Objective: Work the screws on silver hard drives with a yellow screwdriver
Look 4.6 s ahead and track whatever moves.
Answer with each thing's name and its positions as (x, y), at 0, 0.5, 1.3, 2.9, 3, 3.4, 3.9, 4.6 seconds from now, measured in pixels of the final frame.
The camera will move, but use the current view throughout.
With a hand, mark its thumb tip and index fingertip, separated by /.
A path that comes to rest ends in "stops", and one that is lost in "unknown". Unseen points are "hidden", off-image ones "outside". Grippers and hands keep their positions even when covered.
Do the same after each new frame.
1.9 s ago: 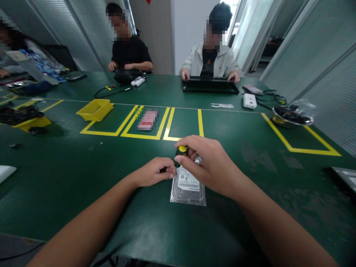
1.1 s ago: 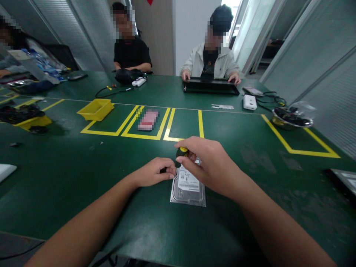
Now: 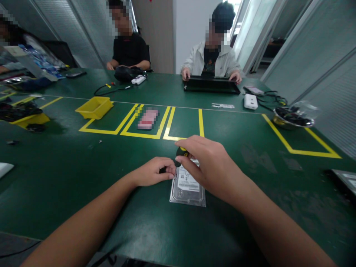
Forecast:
yellow and black screwdriver: (181, 155) (177, 159) (176, 163) (175, 162) (176, 162) (175, 164) (175, 162) (178, 160)
right hand: (182, 157)/(177, 152) (182, 159)/(169, 154) (189, 161)/(170, 161) (176, 157)/(174, 160) (178, 157)/(171, 157) (187, 162)/(172, 164) (185, 162)/(178, 167) (190, 158)/(177, 160)

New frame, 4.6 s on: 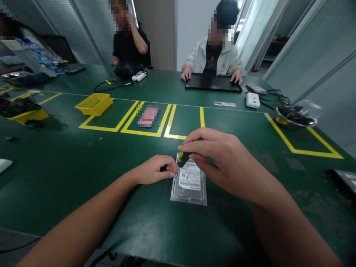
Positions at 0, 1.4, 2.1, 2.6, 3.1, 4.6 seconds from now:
right hand: (195, 156)/(181, 158) (195, 157)/(176, 153) (180, 155)/(176, 147) (176, 159)/(173, 152) (181, 160)/(174, 157) (191, 159)/(173, 161)

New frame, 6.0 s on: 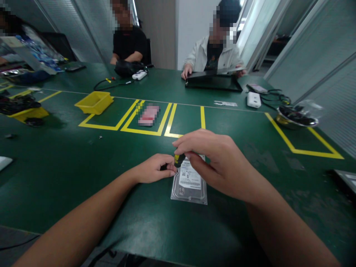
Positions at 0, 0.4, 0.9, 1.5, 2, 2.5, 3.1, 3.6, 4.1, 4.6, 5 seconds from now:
yellow and black screwdriver: (179, 159) (184, 157) (181, 159) (182, 156) (183, 156) (180, 159) (181, 160) (180, 160) (182, 158) (183, 159) (184, 154)
right hand: (192, 155)/(178, 156) (183, 158)/(187, 155) (190, 158)/(178, 158) (187, 156)/(177, 154) (187, 157)/(179, 157) (188, 159)/(177, 160) (191, 160)/(178, 158) (192, 158)/(178, 158) (189, 161)/(180, 157) (195, 157)/(176, 156) (180, 158)/(182, 151)

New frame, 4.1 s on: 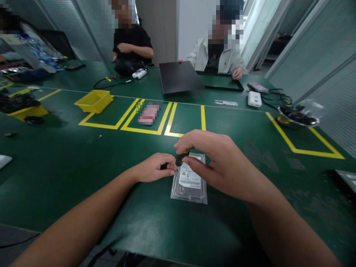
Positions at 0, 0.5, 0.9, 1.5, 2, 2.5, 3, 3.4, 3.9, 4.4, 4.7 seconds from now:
yellow and black screwdriver: (181, 157) (182, 158) (183, 153) (186, 153) (181, 155) (206, 152) (236, 167) (227, 171) (225, 158) (223, 159) (230, 158)
right hand: (189, 160)/(179, 156) (195, 156)/(175, 155) (180, 157)/(181, 150) (173, 155)/(184, 151) (169, 157)/(182, 155) (191, 156)/(201, 150) (229, 172)/(245, 171) (226, 171)/(237, 176) (222, 164)/(230, 164) (224, 165)/(227, 165) (232, 165)/(234, 165)

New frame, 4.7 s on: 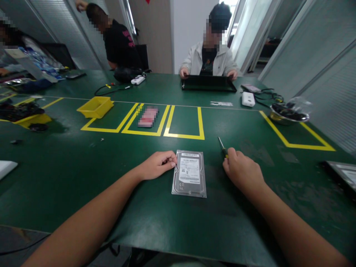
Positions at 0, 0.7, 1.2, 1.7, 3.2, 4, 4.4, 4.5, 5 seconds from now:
left hand: (175, 164)/(175, 165) (176, 164)/(176, 165) (154, 143)/(153, 144) (113, 141)/(103, 138) (102, 135)/(97, 138) (181, 155)/(181, 156) (203, 167)/(205, 168) (205, 166)/(207, 169) (208, 171)/(209, 174)
right hand: (227, 158)/(229, 158) (219, 163)/(218, 166) (220, 163)/(219, 168) (220, 164)/(218, 167) (221, 164)/(219, 167) (224, 163)/(222, 166) (227, 162)/(225, 165) stops

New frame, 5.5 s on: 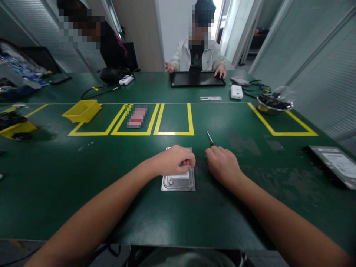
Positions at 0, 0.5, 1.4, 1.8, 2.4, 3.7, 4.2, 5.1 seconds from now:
left hand: (187, 166)/(192, 169) (189, 165)/(192, 168) (193, 165)/(194, 168) (191, 165)/(195, 169) (190, 165)/(195, 168) (189, 161)/(191, 164) (190, 178)/(193, 168) (191, 179)/(192, 169)

